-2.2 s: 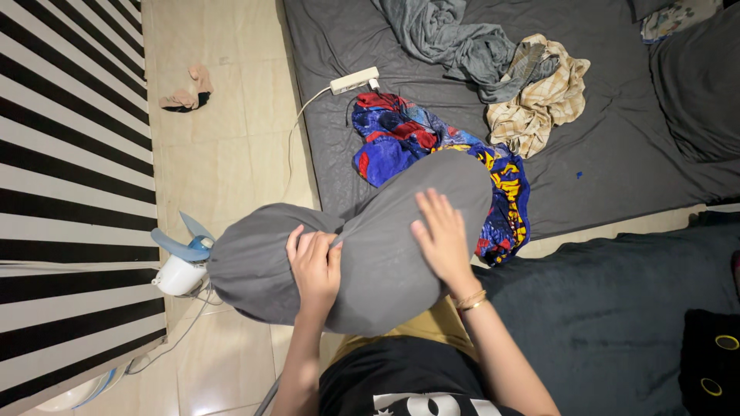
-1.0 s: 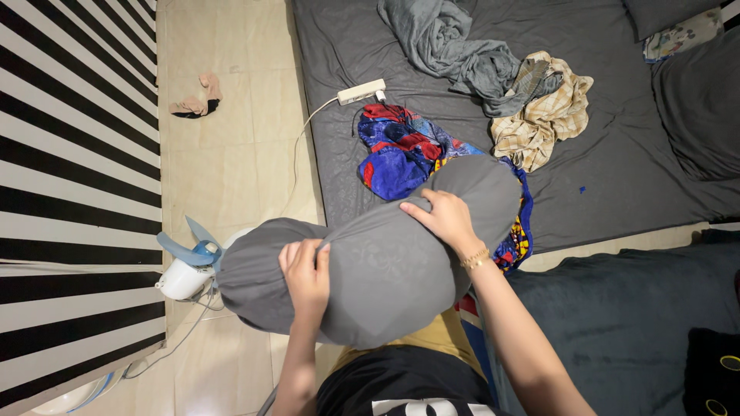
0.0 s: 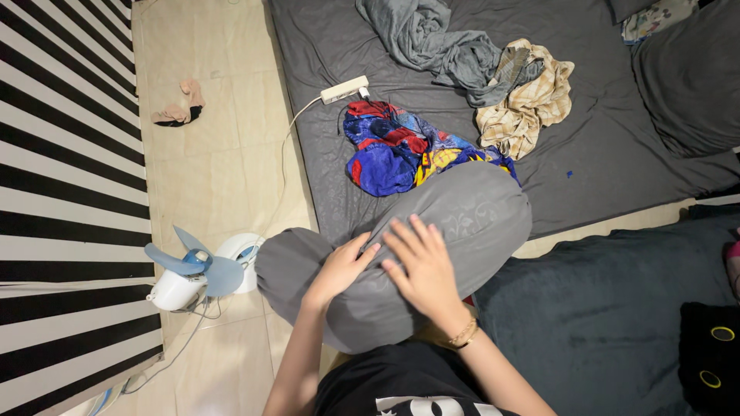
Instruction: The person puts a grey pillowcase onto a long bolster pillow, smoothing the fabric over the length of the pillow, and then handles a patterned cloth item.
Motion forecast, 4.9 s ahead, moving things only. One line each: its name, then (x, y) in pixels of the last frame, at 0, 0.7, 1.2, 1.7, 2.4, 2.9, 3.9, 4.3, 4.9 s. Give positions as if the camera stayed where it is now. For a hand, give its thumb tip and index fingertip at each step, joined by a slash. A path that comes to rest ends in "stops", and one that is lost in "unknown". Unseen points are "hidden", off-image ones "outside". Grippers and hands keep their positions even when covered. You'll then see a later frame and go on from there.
grey bolster pillow: (382, 277) (372, 280) (373, 283) (375, 284) (378, 277) (378, 275) (380, 282) (378, 278) (366, 267)
left hand: (374, 247)/(369, 234) (383, 259)/(359, 240) (376, 267)/(356, 243) (361, 232)/(353, 245) (367, 224)/(356, 219) (387, 240)/(369, 224) (392, 260)/(373, 246) (385, 258)/(367, 248) (361, 238)/(347, 238)
right hand: (381, 267)/(383, 235) (428, 220)/(454, 189) (405, 222)/(411, 199) (448, 205)/(475, 202) (467, 221)/(472, 226) (381, 250)/(381, 222) (385, 237)/(391, 212) (478, 191)/(486, 173) (458, 238)/(464, 218)

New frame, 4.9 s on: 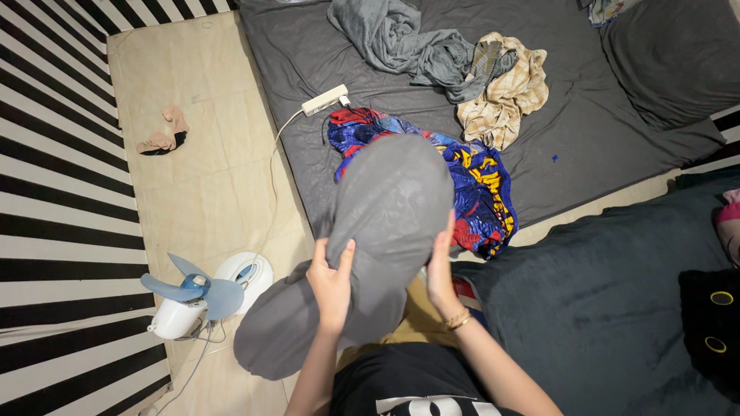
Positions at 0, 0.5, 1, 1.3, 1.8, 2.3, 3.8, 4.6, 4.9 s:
grey bolster pillow: (361, 272) (401, 234) (571, 308) (673, 396) outside (677, 361) (641, 301) (625, 304) (625, 304)
left hand: (351, 244)/(338, 245) (380, 215)/(365, 210) (540, 299)/(533, 252) (624, 399)/(620, 349) (689, 394)/(676, 389) (695, 329)/(680, 324) (595, 326)/(584, 294) (594, 350)/(583, 340) (652, 358)/(644, 347)
right hand: (447, 233)/(452, 212) (410, 263)/(444, 233) (608, 340)/(622, 332) outside outside (672, 412)/outside (592, 346)/(596, 357) (631, 384)/(631, 378) (677, 384)/(674, 372)

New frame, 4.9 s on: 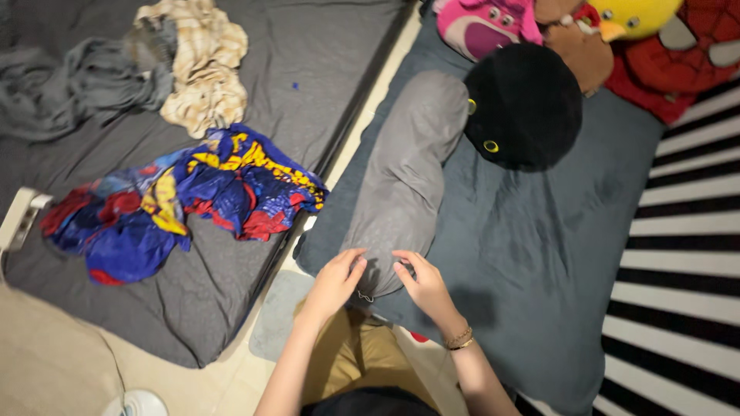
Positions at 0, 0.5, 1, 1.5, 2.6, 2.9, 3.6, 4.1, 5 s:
left hand: (363, 262)/(363, 251) (268, 287)/(268, 270) (30, 360)/(37, 339) outside outside outside outside outside outside
right hand: (395, 266)/(395, 252) (310, 272)/(307, 258) (74, 324)/(78, 303) outside outside outside outside outside outside

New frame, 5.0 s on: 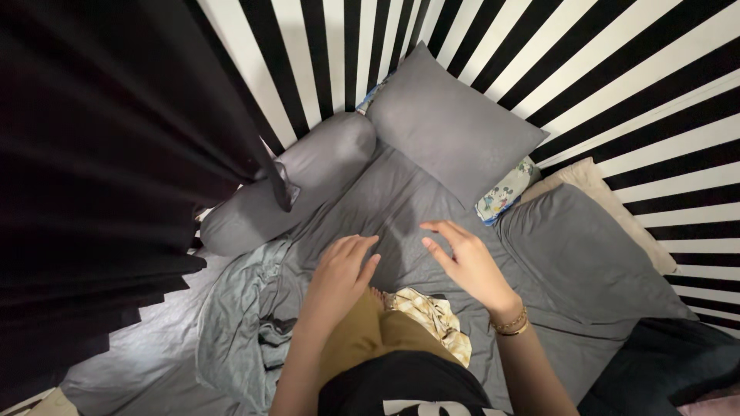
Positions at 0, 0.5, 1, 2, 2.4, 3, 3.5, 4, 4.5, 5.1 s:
grey bolster pillow: (293, 183) (293, 183) (293, 183) (320, 171) (321, 162) (365, 109) (441, 92) (446, 119) (440, 188) (406, 371)
left hand: (375, 257)/(372, 239) (380, 166)/(377, 155) (369, 94)/(370, 89) (357, 130)/(356, 125) (361, 123)/(358, 115) (396, 60)/(395, 46) (447, 54)/(456, 28) (436, 78)/(467, 47) (429, 140)/(476, 128) (414, 363)/(462, 392)
right hand: (426, 243)/(423, 227) (413, 163)/(412, 150) (397, 98)/(397, 97) (365, 144)/(374, 130) (364, 138)/(374, 127) (401, 83)/(415, 76) (460, 77)/(473, 60) (441, 92)/(458, 72) (423, 163)/(447, 156) (401, 381)/(423, 405)

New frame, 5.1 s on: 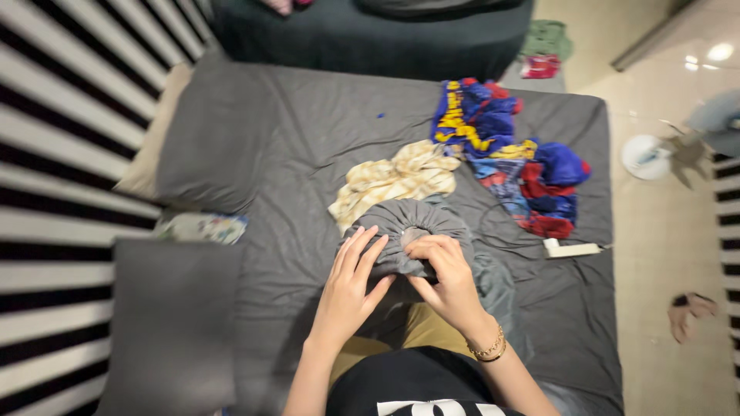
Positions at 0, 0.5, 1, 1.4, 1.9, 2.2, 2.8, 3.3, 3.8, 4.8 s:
grey bolster pillow: (405, 240) (576, 167) (639, 119) (633, 49) outside outside outside outside outside outside
left hand: (391, 279)/(383, 236) (539, 196)/(551, 156) (567, 122)/(581, 94) (587, 22)/(607, 0) outside outside outside outside outside outside
right hand: (411, 276)/(414, 257) (577, 200)/(595, 179) (659, 133)/(687, 124) (656, 59)/(682, 44) outside outside outside outside outside outside

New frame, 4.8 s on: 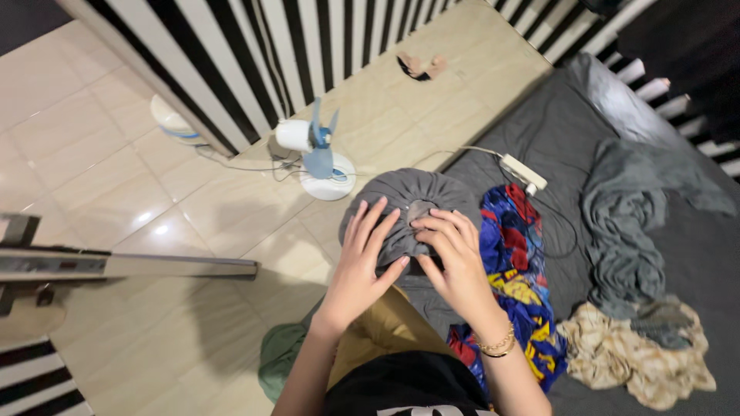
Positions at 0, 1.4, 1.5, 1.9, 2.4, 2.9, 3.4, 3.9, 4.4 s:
grey bolster pillow: (408, 220) (542, 278) (533, 274) (486, 259) (506, 251) (504, 274) (503, 278) (491, 270) (479, 272)
left hand: (405, 259)/(396, 211) (521, 298)/(534, 257) (511, 289)/(516, 246) (471, 274)/(477, 227) (490, 270)/(499, 207) (476, 247)/(469, 202) (479, 271)/(494, 243) (469, 261)/(480, 240) (456, 262)/(465, 252)
right hand: (418, 257)/(421, 242) (615, 306)/(605, 313) (604, 296)/(599, 299) (535, 274)/(541, 291) (547, 283)/(555, 305) (472, 281)/(485, 290) (490, 276)/(504, 254) (496, 267)/(532, 260) (502, 247)/(497, 239)

